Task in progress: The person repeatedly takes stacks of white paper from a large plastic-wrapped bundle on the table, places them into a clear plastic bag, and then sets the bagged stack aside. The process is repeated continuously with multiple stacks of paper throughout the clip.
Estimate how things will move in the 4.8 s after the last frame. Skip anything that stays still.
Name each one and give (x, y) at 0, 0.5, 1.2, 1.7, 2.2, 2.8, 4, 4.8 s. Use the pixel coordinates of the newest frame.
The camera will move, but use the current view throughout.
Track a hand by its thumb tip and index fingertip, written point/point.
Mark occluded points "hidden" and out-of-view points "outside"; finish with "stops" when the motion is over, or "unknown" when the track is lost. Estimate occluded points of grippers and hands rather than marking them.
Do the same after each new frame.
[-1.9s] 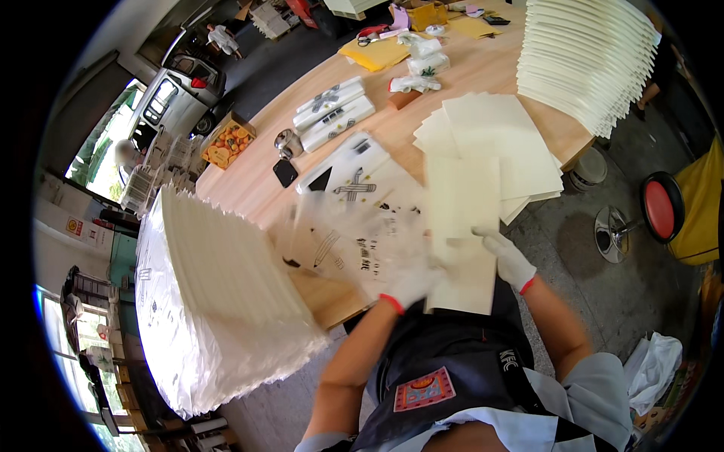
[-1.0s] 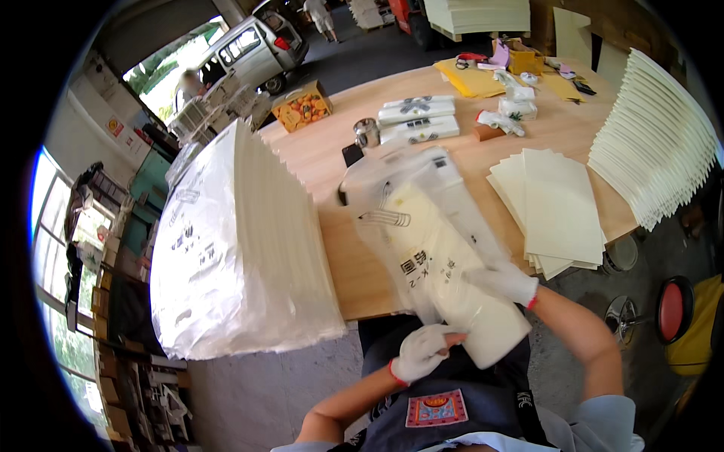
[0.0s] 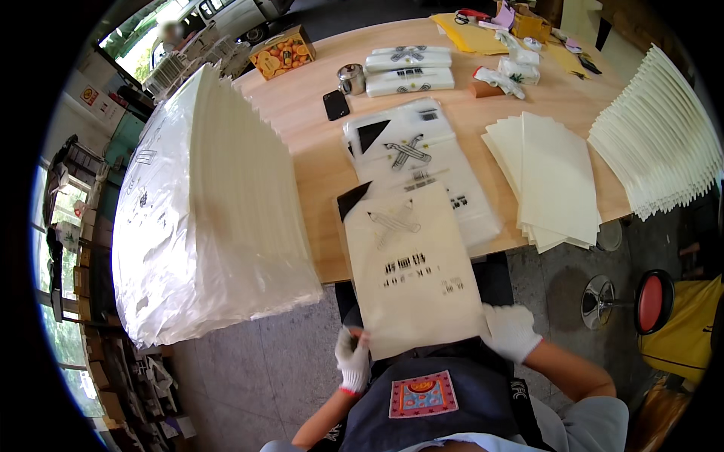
clear printed plastic bag: (407, 262) (404, 239) (399, 242) (205, 213) (147, 196) stops
stack of cream paper sheets: (409, 271) (403, 231) (398, 229) (196, 196) (141, 198) stops
clear printed plastic bag: (421, 169) (421, 169) (421, 169) (421, 169) (421, 169) (424, 185) (477, 236) (419, 220)
stack of cream paper sheets: (557, 179) (557, 179) (557, 179) (557, 179) (557, 179) (557, 179) (557, 179) (505, 226)
left hand: (365, 333)/(362, 338) (359, 296)/(350, 302) (351, 304)/(355, 299) (147, 376)/(147, 370) (213, 320)/(205, 313) (438, 236)/(432, 232) (499, 301)/(507, 296) (475, 230)/(474, 228)
right hand: (481, 318)/(489, 320) (470, 338)/(477, 340) (453, 267)/(446, 269) (344, 207)/(333, 195) (264, 266)/(285, 254) (459, 309)/(458, 312) (433, 243)/(438, 226) (474, 284)/(479, 264)

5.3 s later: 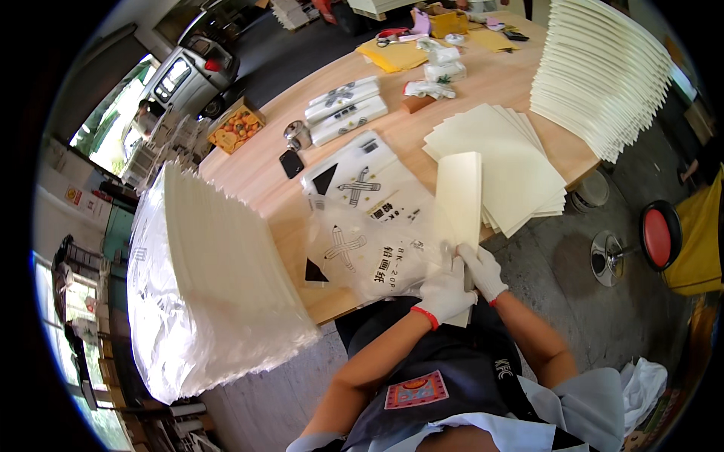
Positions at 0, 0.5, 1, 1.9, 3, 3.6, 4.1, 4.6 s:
clear printed plastic bag: (368, 254) (314, 256) (362, 215) (378, 295) (291, 257) (134, 302) (147, 282) (147, 282)
stack of cream paper sheets: (457, 226) (396, 258) (395, 215) (396, 290) (293, 236) (152, 271) hidden hidden
clear printed plastic bag: (368, 190) (368, 190) (368, 190) (368, 190) (368, 190) (368, 190) (357, 220) (368, 209)
left hand: (471, 289)/(455, 249) (391, 300)/(380, 240) (456, 266)/(468, 248) (392, 387)/(385, 388) (298, 345)/(292, 341) (192, 392)/(180, 384) (404, 259)/(397, 254) (388, 240)/(388, 244)
right hand: (460, 251)/(458, 248) (441, 277)/(445, 262) (397, 259)/(390, 239) (486, 351)/(497, 350) (374, 277)/(362, 277) (218, 266)/(238, 281) (432, 316)/(434, 324) (395, 249)/(396, 260)

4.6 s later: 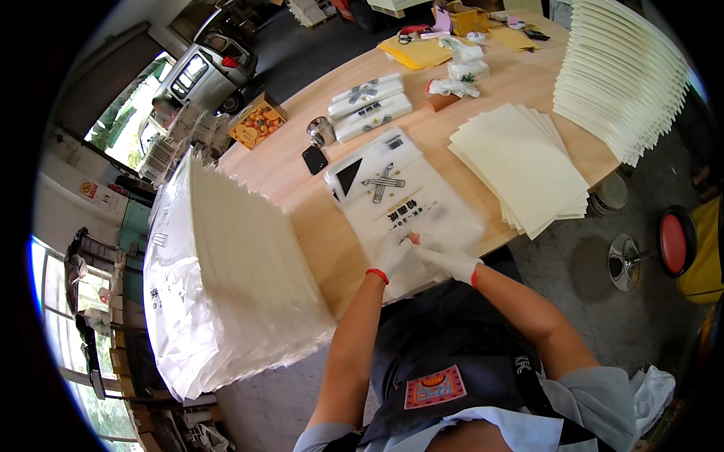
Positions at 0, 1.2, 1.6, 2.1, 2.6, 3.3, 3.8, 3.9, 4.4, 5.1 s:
clear printed plastic bag: (402, 207) (414, 222) (401, 229) (397, 249) (376, 245) (393, 245) (408, 284) (413, 295) (403, 266) (350, 236)
stack of cream paper sheets: (520, 166) (525, 163) (504, 226) (493, 231) (459, 279) (406, 270) (412, 286) (414, 291) (401, 255) (335, 224)
left hand: (415, 237)/(414, 241) (462, 244)/(467, 237) (469, 249)/(468, 239) (485, 283)/(475, 250) (438, 295)/(434, 261) (443, 300)/(447, 291) (401, 365)/(397, 368) (412, 386)/(408, 384) (388, 363)/(385, 364) (303, 393)/(293, 387)
right hand: (422, 246)/(422, 257) (530, 230)/(533, 217) (486, 287)/(490, 268) (495, 258)/(494, 252) (463, 264)/(462, 257) (454, 277)/(456, 257) (498, 331)/(507, 325) (501, 352)/(506, 347) (495, 314)/(497, 318) (394, 235)/(386, 233)

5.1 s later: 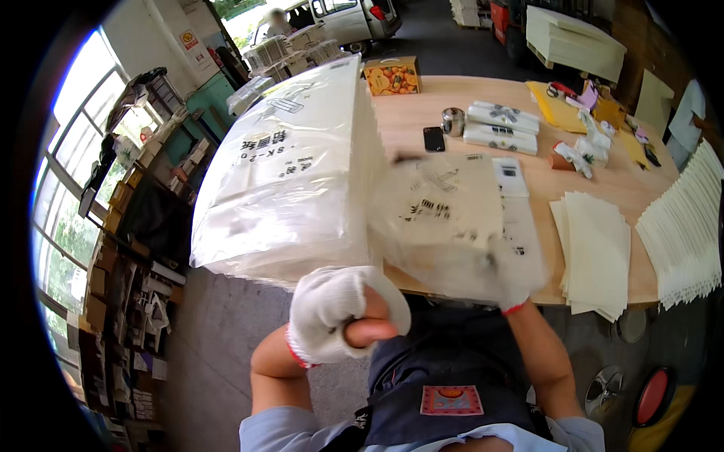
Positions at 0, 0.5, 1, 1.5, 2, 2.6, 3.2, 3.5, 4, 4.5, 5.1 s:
clear printed plastic bag: (452, 220) (486, 271) (451, 206) (269, 156) (254, 164) (260, 148) stops
stack of cream paper sheets: (443, 203) (485, 262) (452, 183) (272, 138) (261, 149) hidden hidden hidden hidden hidden hidden
clear printed plastic bag: (517, 226) (517, 226) (517, 226) (517, 226) (517, 226) (517, 226) (501, 227) (506, 226) (514, 234) (536, 261) (513, 237)
left hand: (407, 327)/(391, 318) (426, 287)/(447, 291) (400, 282)/(378, 213) (202, 189)/(206, 175) (214, 223)/(221, 205) (462, 290)/(460, 287) (482, 270)/(478, 270) (479, 260)/(475, 263) (487, 216)/(487, 212) (529, 329)/(547, 321) (538, 281)/(538, 282)
right hand: (490, 242)/(480, 237) (547, 293)/(533, 294) (513, 270)/(503, 263) (348, 144)/(370, 158) (305, 194)/(299, 164) (464, 344)/(462, 337) (492, 313)/(487, 308) (487, 282)/(476, 280) (517, 287)/(521, 293) (489, 277)/(494, 274) (562, 299)/(569, 290)

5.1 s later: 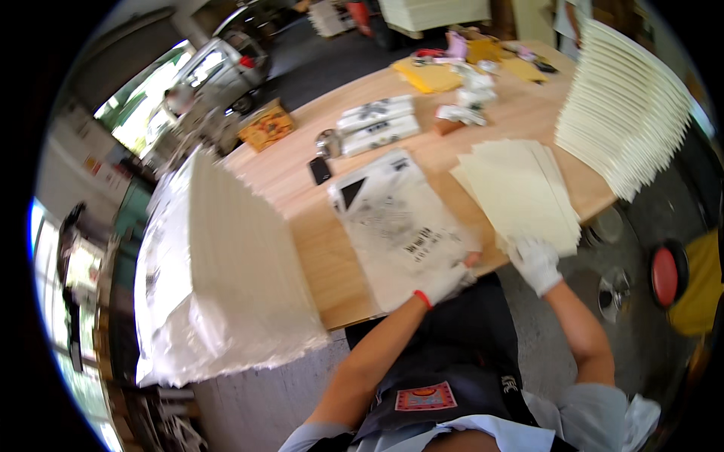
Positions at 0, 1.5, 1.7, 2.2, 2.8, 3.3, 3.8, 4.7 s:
clear printed plastic bag: (407, 237) (377, 229) (394, 233) (397, 277) (395, 296) (390, 274) (366, 186) (166, 279)
stack of cream paper sheets: (523, 198) (420, 259) (413, 235) (407, 292) (395, 294) (395, 261) (363, 161) (168, 252)
left hand: (472, 256)/(475, 254) (435, 315)/(447, 298) (474, 301)/(492, 279) (411, 340)/(412, 329) (371, 366)/(365, 375) (331, 373)/(327, 380) (447, 362)/(437, 353) (148, 329)/(143, 315)
right hand: (509, 257)/(513, 245) (433, 265)/(430, 252) (426, 284)/(424, 264) (473, 290)/(477, 284) (471, 339)/(473, 343) (446, 282)/(441, 273) (444, 212)/(434, 197) (191, 256)/(186, 222)

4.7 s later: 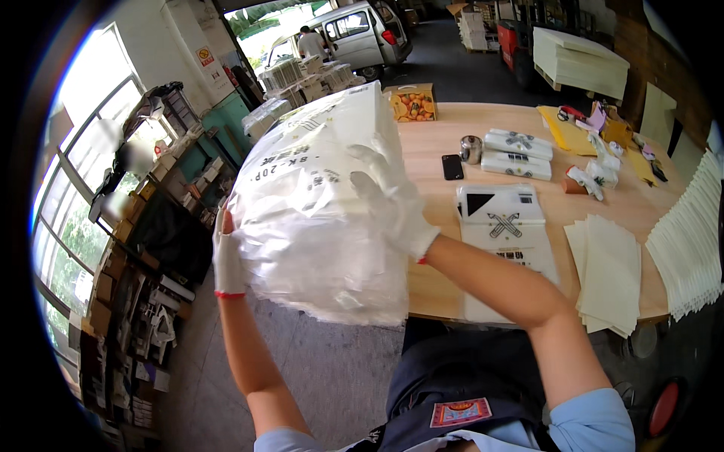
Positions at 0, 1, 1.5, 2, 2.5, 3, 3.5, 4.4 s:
clear printed plastic bag: (305, 181) (346, 157) stops
clear printed plastic bag: (506, 237) (538, 251) (551, 250) (579, 247) (565, 261) (567, 265) (578, 275) (575, 242)
stack of cream paper sheets: (610, 273) (610, 273) (610, 273) (610, 273) (610, 273) (592, 296) (562, 303) (527, 295)
left hand: (228, 219)/(228, 204) (509, 300)/(504, 298) (504, 267)/(498, 272) (546, 284)/(551, 280) (515, 299)/(516, 296) (544, 303)/(545, 307) (541, 351)/(545, 317) (531, 337)/(544, 330)
right hand: (364, 174)/(368, 141) (498, 364)/(496, 359) (515, 279)/(507, 284) (534, 282)/(529, 289) (552, 309)/(559, 302) (551, 326)/(557, 320) (553, 325)/(553, 320) (533, 304)/(529, 296)

